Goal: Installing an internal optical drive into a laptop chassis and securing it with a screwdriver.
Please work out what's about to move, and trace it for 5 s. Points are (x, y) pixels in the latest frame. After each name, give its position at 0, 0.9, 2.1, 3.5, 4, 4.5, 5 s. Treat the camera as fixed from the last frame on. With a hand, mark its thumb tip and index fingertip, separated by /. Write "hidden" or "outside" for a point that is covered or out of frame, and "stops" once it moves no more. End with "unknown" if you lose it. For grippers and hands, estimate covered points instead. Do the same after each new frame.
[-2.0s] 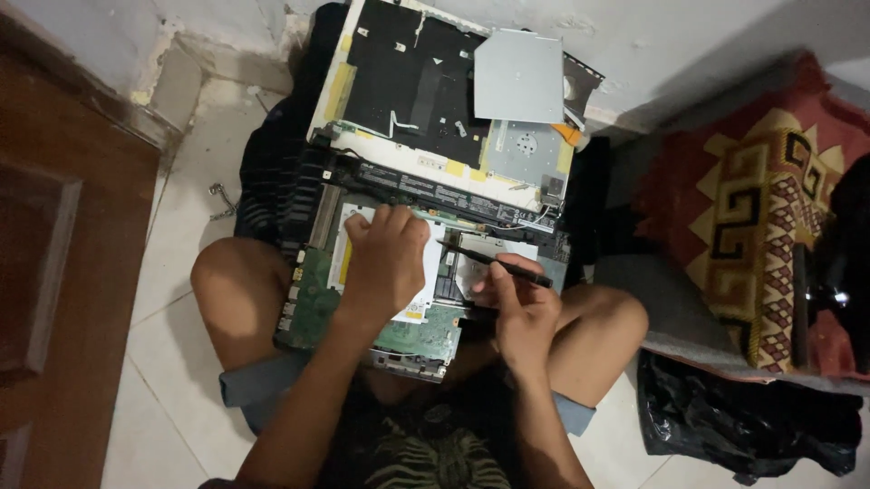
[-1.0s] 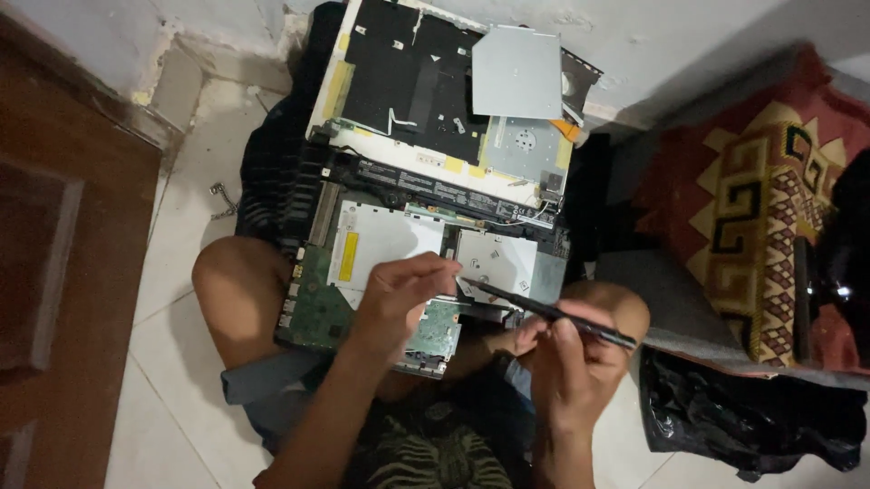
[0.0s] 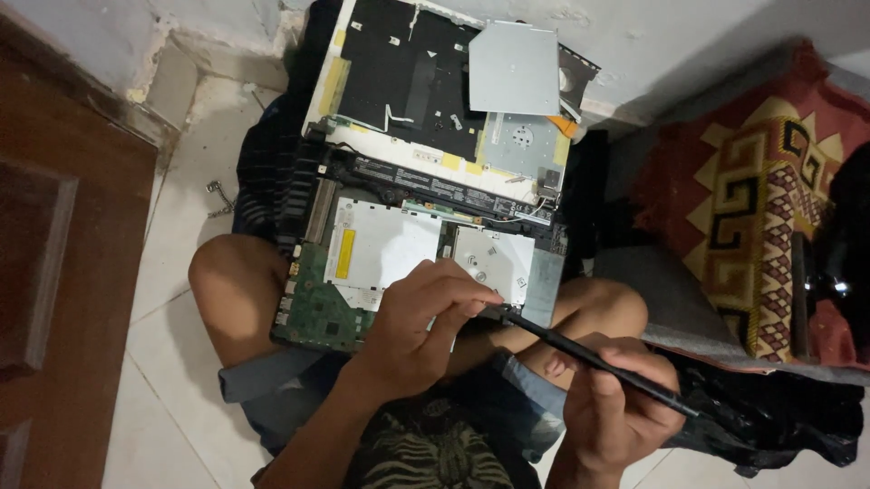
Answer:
black precision screwdriver: (598, 361) (611, 354) (620, 362) (563, 242) (550, 238) (550, 238) (542, 228)
left hand: (475, 300)/(499, 299) (501, 320)/(491, 317) (489, 327)/(502, 319) (497, 261)/(492, 232) stops
right hand: (600, 373)/(605, 354) (625, 365)/(620, 341) (633, 375)/(632, 348) (555, 237)/(561, 235) (546, 236)/(550, 230) (545, 234)/(549, 228) (539, 225)/(569, 199)

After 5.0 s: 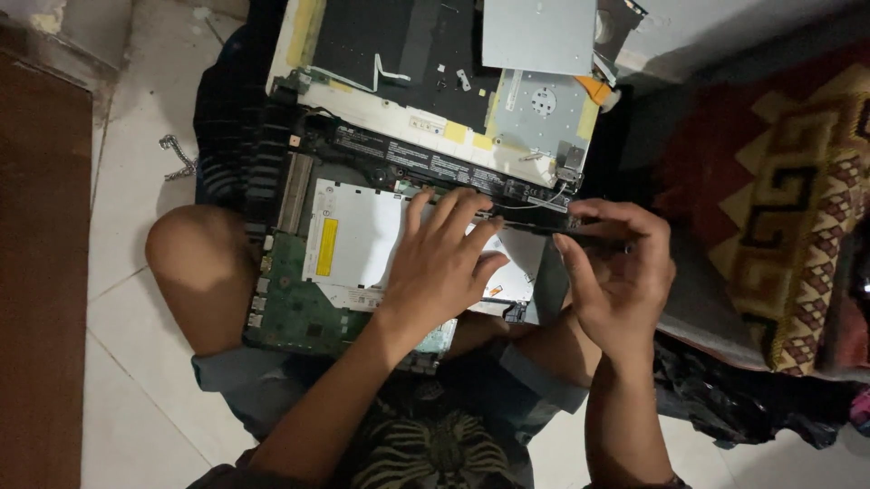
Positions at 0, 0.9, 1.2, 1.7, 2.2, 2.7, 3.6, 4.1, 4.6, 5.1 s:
black precision screwdriver: (565, 235) (571, 232) (569, 230) (554, 230) (549, 228) (553, 227) (551, 225) (543, 224) (532, 223) (532, 223)
right hand: (562, 230)/(603, 204) (571, 241)/(586, 241) (567, 229)/(600, 238) (560, 246)/(579, 242) (559, 238)/(584, 232) (565, 250)/(575, 219) (565, 246)/(566, 221) (550, 235)/(567, 214) (547, 230)/(561, 212) (548, 220)/(565, 213)

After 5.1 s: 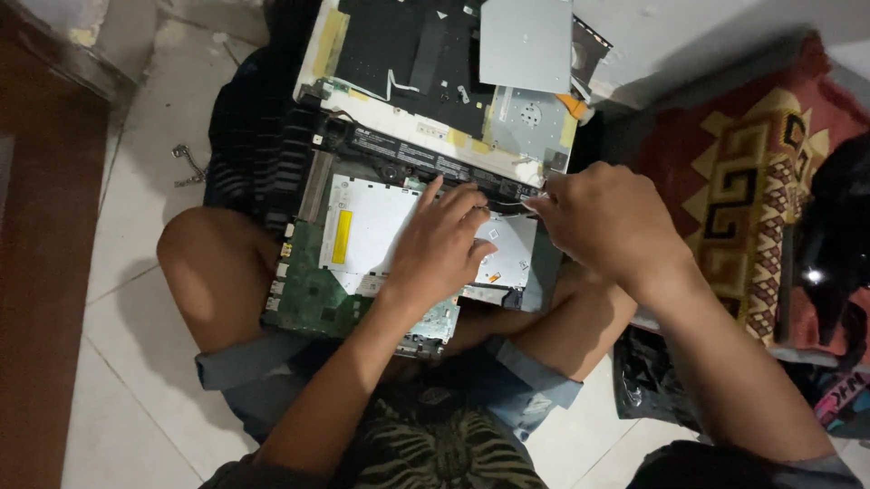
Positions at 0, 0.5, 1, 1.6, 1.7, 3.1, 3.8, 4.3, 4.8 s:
black precision screwdriver: (527, 209) (531, 207) (535, 209) (537, 204) (543, 203) (546, 205) (532, 209) (522, 210) (550, 223)
right hand: (542, 204)/(556, 201) (549, 199)/(559, 203) (561, 218)/(565, 214) (532, 210)/(558, 174) (552, 212)/(556, 178) (558, 205)/(567, 191) (533, 208)/(581, 230) (528, 211)/(577, 221) (551, 236)/(562, 226)

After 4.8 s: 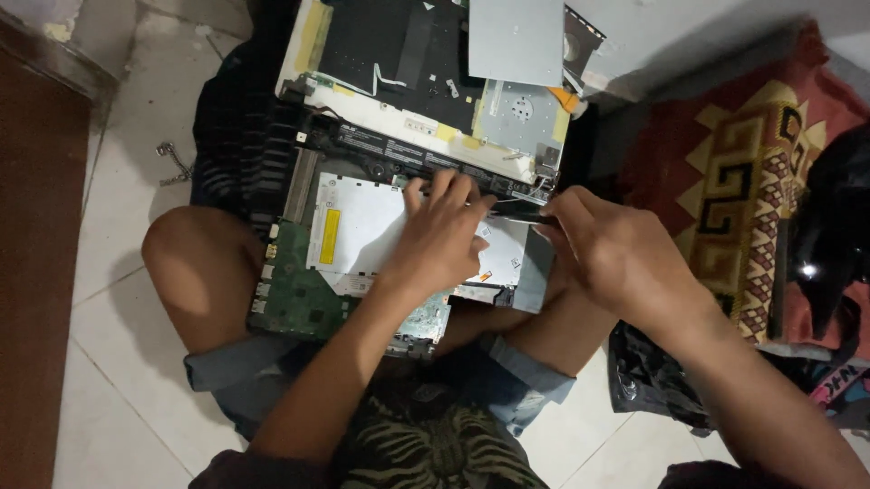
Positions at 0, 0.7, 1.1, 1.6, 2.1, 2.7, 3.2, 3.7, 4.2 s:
black precision screwdriver: (541, 219) (540, 211) (552, 222) (581, 238) (553, 216) (549, 212) (535, 308) (544, 306) (543, 285)
left hand: (478, 248)/(490, 204) (496, 264)/(490, 201) (492, 250)/(489, 201) (495, 241)/(497, 197) (475, 239)/(465, 205) (469, 229)/(465, 205) (487, 302)/(491, 278) (486, 278)/(483, 288) (442, 105)/(432, 112)
right hand: (542, 232)/(553, 221) (546, 208)/(574, 217) (566, 233)/(566, 227) (595, 251)/(594, 236) (563, 228)/(563, 211) (566, 224)/(563, 211) (556, 316)/(554, 310) (559, 314)/(558, 308) (561, 298)/(561, 291)

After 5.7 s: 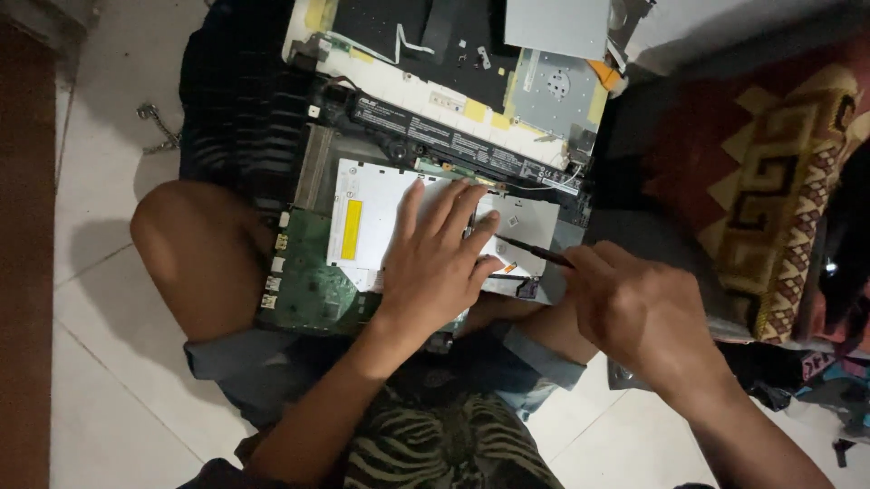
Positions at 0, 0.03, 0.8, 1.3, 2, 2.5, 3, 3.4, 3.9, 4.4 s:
black precision screwdriver: (551, 255) (550, 255) (551, 256) (544, 255) (532, 243) (529, 245) (553, 249) (559, 254) (567, 268) (559, 294)
left hand: (502, 261)/(494, 216) (502, 261)/(494, 216) (505, 263)/(495, 214) (505, 263)/(493, 219) (502, 263)/(492, 225) (500, 263)/(491, 224) (504, 262)/(493, 223) (506, 261)/(497, 220) (508, 271)/(506, 230) (546, 276)/(534, 276)
right hand: (572, 273)/(573, 273) (572, 273)/(572, 269) (565, 273)/(569, 266) (549, 269)/(581, 295) (543, 255)/(583, 258) (545, 258)/(552, 244) (547, 257)/(550, 236) (573, 261)/(575, 244) (608, 268)/(597, 264) (599, 296)/(580, 296)

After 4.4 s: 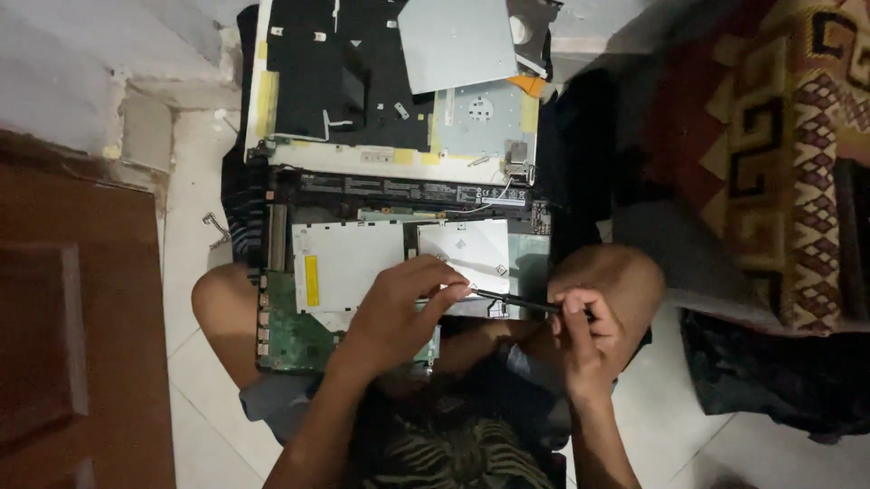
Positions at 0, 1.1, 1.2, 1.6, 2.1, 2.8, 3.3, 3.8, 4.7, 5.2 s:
black precision screwdriver: (530, 304) (528, 303) (517, 305) (481, 297) (474, 297) (470, 297) (457, 289) (439, 286) (447, 292) (456, 296)
left hand: (465, 288)/(468, 290) (428, 260)/(427, 238) (432, 270)/(433, 247) (428, 271)/(431, 255) (427, 271)/(429, 253) (427, 272)/(430, 253) (421, 272)/(427, 255) (423, 272)/(427, 258) stops
right hand: (571, 299)/(557, 303) (537, 325)/(538, 301) (529, 326)/(525, 305) (494, 316)/(497, 302) (488, 316)/(487, 292) (486, 316)/(482, 296) (440, 338)/(496, 312) (464, 311)/(469, 308) (468, 324)/(441, 276) (465, 316)/(450, 273)

